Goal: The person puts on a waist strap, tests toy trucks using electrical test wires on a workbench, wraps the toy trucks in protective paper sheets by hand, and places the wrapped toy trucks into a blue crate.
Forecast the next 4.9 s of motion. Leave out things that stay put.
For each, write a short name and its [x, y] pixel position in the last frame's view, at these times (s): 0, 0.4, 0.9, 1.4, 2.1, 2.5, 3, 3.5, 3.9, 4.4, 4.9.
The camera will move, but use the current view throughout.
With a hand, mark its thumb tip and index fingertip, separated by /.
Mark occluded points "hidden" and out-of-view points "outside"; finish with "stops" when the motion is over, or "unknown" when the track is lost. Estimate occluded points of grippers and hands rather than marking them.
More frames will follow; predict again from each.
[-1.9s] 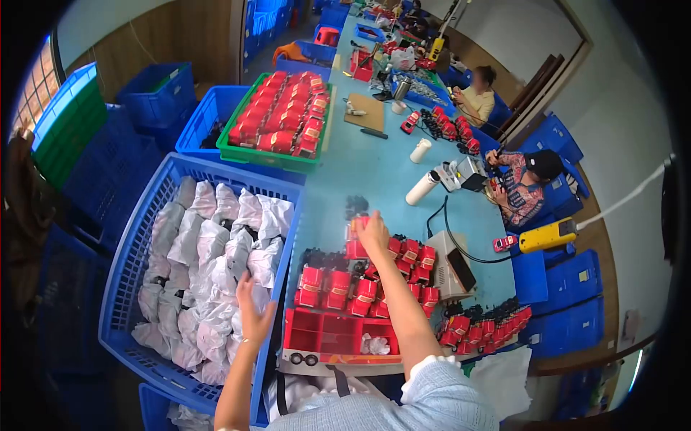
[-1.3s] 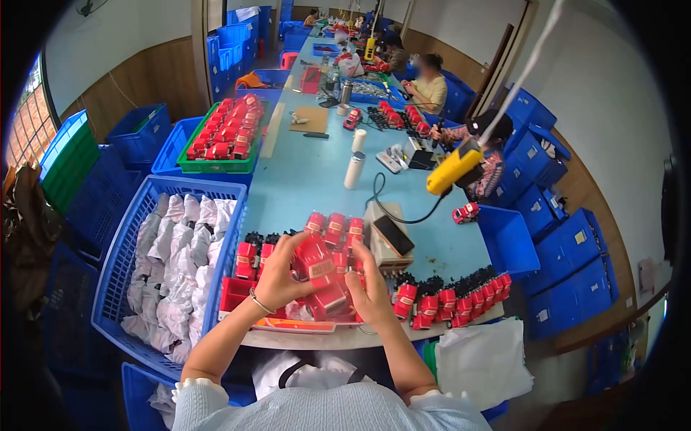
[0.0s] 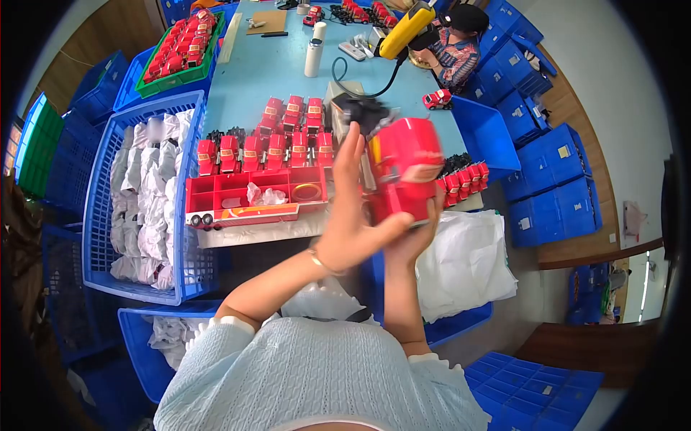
red toy truck: [401, 164] [314, 182] [360, 208] [463, 260] hidden hidden hidden hidden hidden hidden hidden
white wrapping paper sheet: [464, 262] [464, 262] [464, 262] [464, 262] [439, 259] [424, 262] [423, 258] [405, 217] [295, 247] [179, 209] [140, 223]
left hand: [399, 208]/[356, 133] [283, 149]/[293, 133] [367, 202]/[370, 192] [462, 249]/[459, 247] [417, 239]/[419, 234] [429, 259]/[423, 255] [426, 252]/[415, 249] [388, 212]/[408, 214] [265, 218]/[276, 198] [137, 251]/[145, 241] [157, 254]/[162, 264]
right hand: [434, 196]/[422, 168] [358, 199]/[382, 175] [426, 198]/[432, 196] [490, 253]/[502, 250] [437, 273]/[435, 268] [442, 264]/[443, 259] [446, 262]/[447, 259] [412, 262]/[422, 217] [344, 265]/[315, 226] [193, 208]/[186, 204] [136, 206]/[133, 208]

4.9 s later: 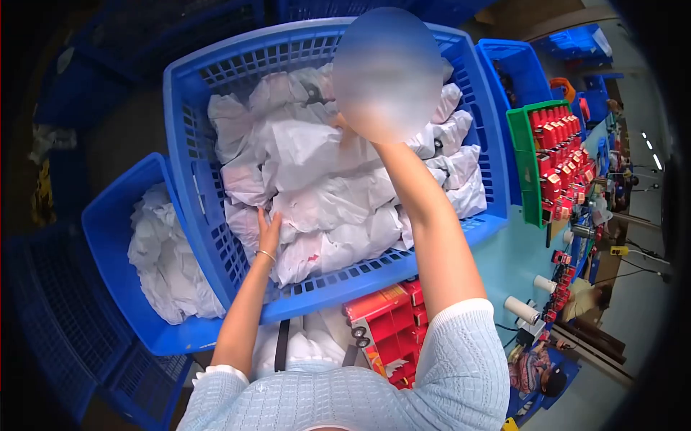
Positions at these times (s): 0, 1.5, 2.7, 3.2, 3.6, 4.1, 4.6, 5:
red toy truck: hidden [482, 364] [406, 414] [422, 409] [433, 409] [436, 423] outside outside
left hand: [278, 213]/[264, 208] [467, 430]/[501, 421] outside outside outside outside outside outside
right hand: [341, 146]/[335, 131] [490, 426]/[512, 420] outside outside outside outside outside outside

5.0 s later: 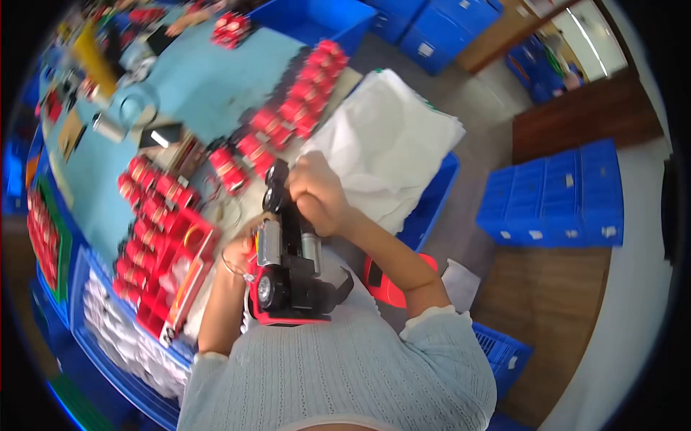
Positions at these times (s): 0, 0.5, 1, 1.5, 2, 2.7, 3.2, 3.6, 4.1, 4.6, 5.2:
red toy truck: [286, 256] [393, 136] [365, 176] hidden hidden hidden hidden hidden hidden hidden hidden
white wrapping paper sheet: [387, 145] [387, 145] [386, 137] [379, 147] [338, 199] [337, 184] [291, 250] [232, 293] [199, 316] [179, 331] [142, 382]
left hand: [251, 235]/[283, 218] [384, 134]/[376, 128] [357, 172]/[347, 163] [380, 149]/[371, 136] [304, 220]/[303, 216] [349, 217]/[341, 197] [242, 245]/[243, 241] [167, 300]/[157, 295] [171, 320]/[175, 291] [178, 336]/[178, 312] [152, 393]/[152, 383]
right hand: [303, 197]/[297, 193] [447, 128]/[455, 119] [447, 124]/[448, 119] [374, 174]/[367, 172] [375, 159]/[370, 153] [341, 178]/[339, 171] [291, 257]/[282, 234] [245, 302]/[240, 288] [222, 347]/[201, 314] [203, 344]/[185, 306] [142, 376]/[142, 368]

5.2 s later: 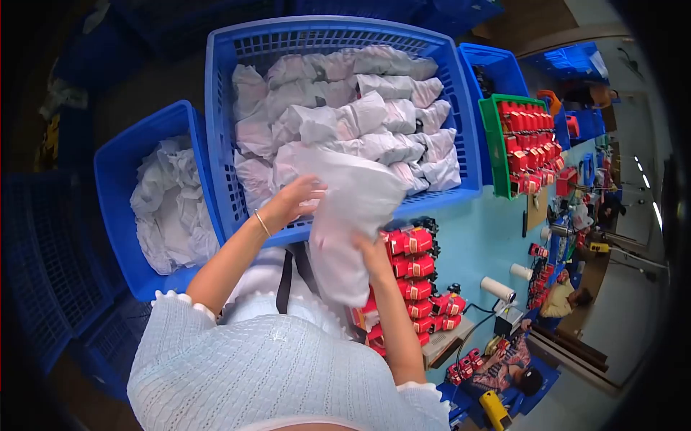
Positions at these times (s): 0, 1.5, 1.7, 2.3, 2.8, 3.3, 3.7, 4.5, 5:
red toy truck: [448, 305] [448, 305] [448, 305] [458, 302] [439, 385] [399, 424] outside outside outside
white wrapping paper sheet: [348, 221] [320, 108] [345, 114] hidden hidden hidden hidden hidden hidden
left hand: [318, 200]/[326, 190] [289, 132]/[276, 122] [283, 130]/[270, 121] [341, 163]/[340, 136] [422, 393]/[460, 379] outside outside outside outside/[450, 426]
right hand: [353, 234]/[354, 218] [328, 112]/[327, 98] [366, 136]/[381, 118] [465, 299]/[464, 312] [433, 394]/[447, 392] outside/[401, 422] outside outside outside

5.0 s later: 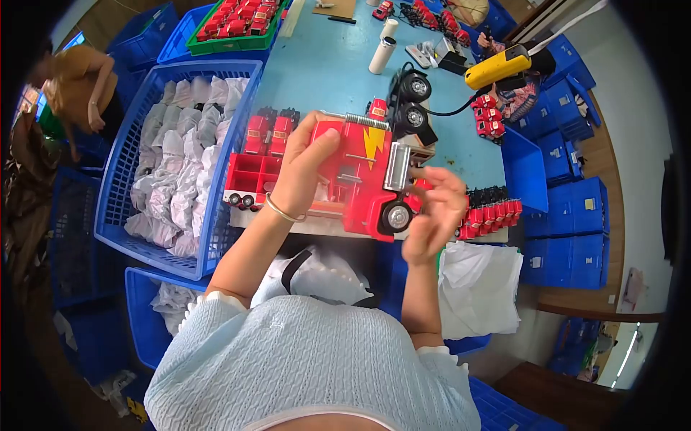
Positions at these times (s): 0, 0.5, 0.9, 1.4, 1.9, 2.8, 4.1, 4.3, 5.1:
red toy truck: [369, 172] [367, 199] [419, 263] [494, 284] [477, 296] [466, 306] hidden hidden hidden
white wrapping paper sheet: [479, 289] [479, 289] [479, 289] [479, 289] [479, 289] [474, 290] [452, 292] [443, 292] [473, 276]
left hand: [334, 136]/[342, 117] [378, 168]/[391, 172] [420, 261]/[435, 257] [502, 279]/[499, 277] [489, 291]/[483, 290] [479, 301]/[471, 296] [446, 284]/[454, 281] [442, 275]/[449, 270] [473, 277]/[463, 272]
right hand: [414, 210]/[426, 188] [441, 184]/[450, 182] [485, 250]/[478, 246] [483, 320]/[493, 317] [473, 333]/[480, 330] [510, 314]/[515, 318] [480, 311]/[477, 305] [468, 299]/[469, 291] [483, 292]/[483, 286]

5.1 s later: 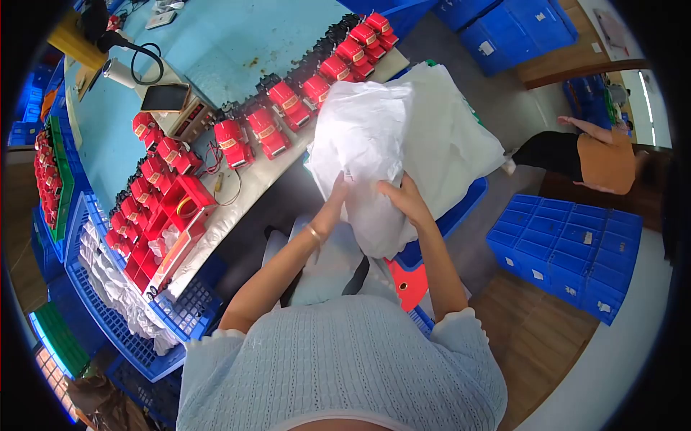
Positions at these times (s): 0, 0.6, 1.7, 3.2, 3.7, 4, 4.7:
red toy truck: [147, 129] [147, 129] [147, 129] [147, 129] [140, 133] [79, 231] [148, 253]
white wrapping paper sheet: [364, 162] [346, 188] [164, 297] [147, 314] hidden hidden hidden
left hand: [344, 182]/[342, 172] [285, 186]/[310, 176] [147, 322]/[144, 308] [160, 337]/[165, 340] [121, 309]/[116, 309] [88, 270]/[68, 264] [137, 267]/[99, 232]
right hand: [380, 185]/[384, 169] [356, 210]/[357, 185] [155, 315]/[158, 292] [100, 252]/[87, 244] [124, 137]/[134, 122] [74, 241]/[76, 218] [148, 274]/[142, 235]

